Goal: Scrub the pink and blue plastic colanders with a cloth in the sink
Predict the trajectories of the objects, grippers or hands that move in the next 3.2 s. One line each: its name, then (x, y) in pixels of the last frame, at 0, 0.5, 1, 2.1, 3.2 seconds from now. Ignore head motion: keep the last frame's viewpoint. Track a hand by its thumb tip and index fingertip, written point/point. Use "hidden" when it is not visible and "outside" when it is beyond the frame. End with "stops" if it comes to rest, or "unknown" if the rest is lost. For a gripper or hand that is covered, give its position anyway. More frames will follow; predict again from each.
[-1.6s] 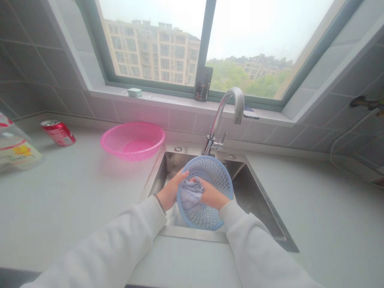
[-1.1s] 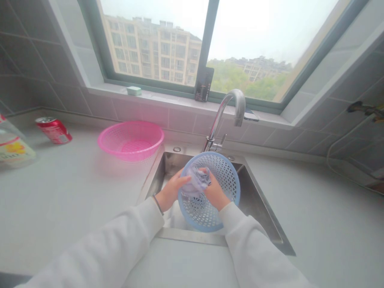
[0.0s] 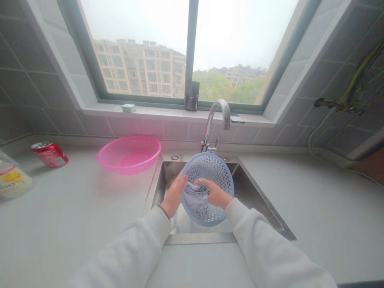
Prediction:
blue plastic colander: (208, 190) (211, 191) (214, 193) (214, 192) (208, 199)
pale lavender striped cloth: (196, 197) (197, 191) (205, 181) (207, 178) (198, 203)
right hand: (197, 195)/(194, 189) (198, 192)/(194, 185) (202, 183)/(204, 176) (207, 175)/(206, 169) (195, 203)/(193, 193)

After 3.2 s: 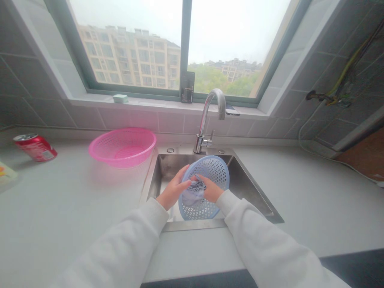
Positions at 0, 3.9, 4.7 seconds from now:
blue plastic colander: (204, 189) (207, 183) (206, 181)
pale lavender striped cloth: (194, 193) (196, 182) (196, 179)
right hand: (191, 193)/(189, 184) (192, 183)/(194, 175) (194, 181)/(196, 173)

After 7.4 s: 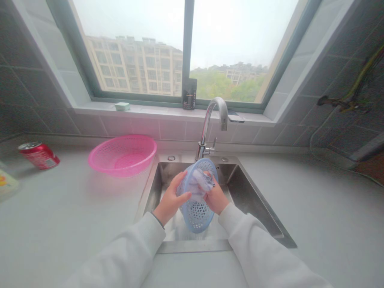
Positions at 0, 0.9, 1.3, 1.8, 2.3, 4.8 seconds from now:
blue plastic colander: (199, 197) (202, 198) (199, 200) (201, 200) (200, 202) (207, 194)
pale lavender striped cloth: (201, 182) (193, 197) (202, 182) (193, 201) (191, 207) (191, 200)
left hand: (192, 193)/(187, 173) (184, 190)/(186, 172) (189, 197)/(186, 171) (187, 193)/(185, 171) (189, 197)/(189, 176) (183, 184)/(188, 174)
right hand: (195, 184)/(200, 177) (188, 200)/(191, 188) (197, 182)/(201, 176) (187, 200)/(189, 190) (187, 207)/(188, 194) (190, 200)/(188, 195)

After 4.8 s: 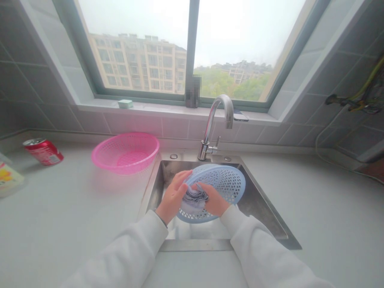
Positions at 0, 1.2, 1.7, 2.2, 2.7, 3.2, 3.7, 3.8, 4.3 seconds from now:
pale lavender striped cloth: (194, 199) (198, 191) (204, 182) (205, 181) (203, 184) (202, 185) (192, 204) (193, 203) (193, 198)
right hand: (193, 199)/(191, 193) (198, 192)/(196, 182) (203, 184)/(205, 175) (202, 184)/(204, 175) (201, 185)/(204, 177) (201, 185)/(204, 178) (193, 204)/(187, 195) (194, 202)/(189, 193) (193, 200)/(190, 190)

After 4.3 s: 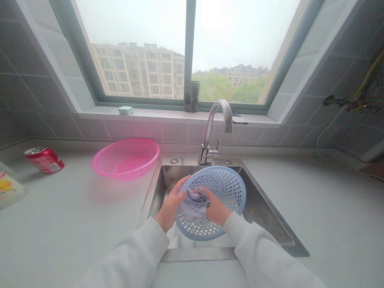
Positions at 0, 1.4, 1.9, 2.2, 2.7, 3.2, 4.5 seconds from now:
pale lavender striped cloth: (194, 204) (203, 189) (202, 192) (195, 207) (201, 192) (203, 191) (196, 204)
right hand: (195, 206)/(191, 196) (200, 191)/(199, 181) (201, 192)/(204, 181) (196, 206)/(192, 195) (198, 193)/(200, 185) (200, 193)/(201, 182) (194, 202)/(196, 193)

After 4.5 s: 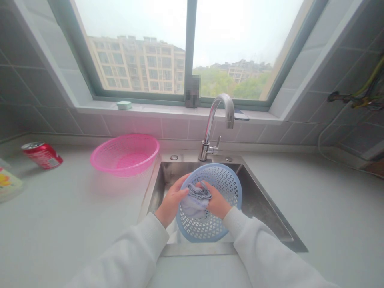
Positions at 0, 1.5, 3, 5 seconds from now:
pale lavender striped cloth: (196, 200) (194, 206) (205, 182) (207, 185)
left hand: (192, 189)/(194, 176) (192, 189)/(195, 176) (190, 187)/(194, 174) (199, 197)/(190, 170)
right hand: (194, 198)/(196, 189) (193, 202)/(192, 192) (203, 183)/(205, 174) (198, 185)/(203, 179)

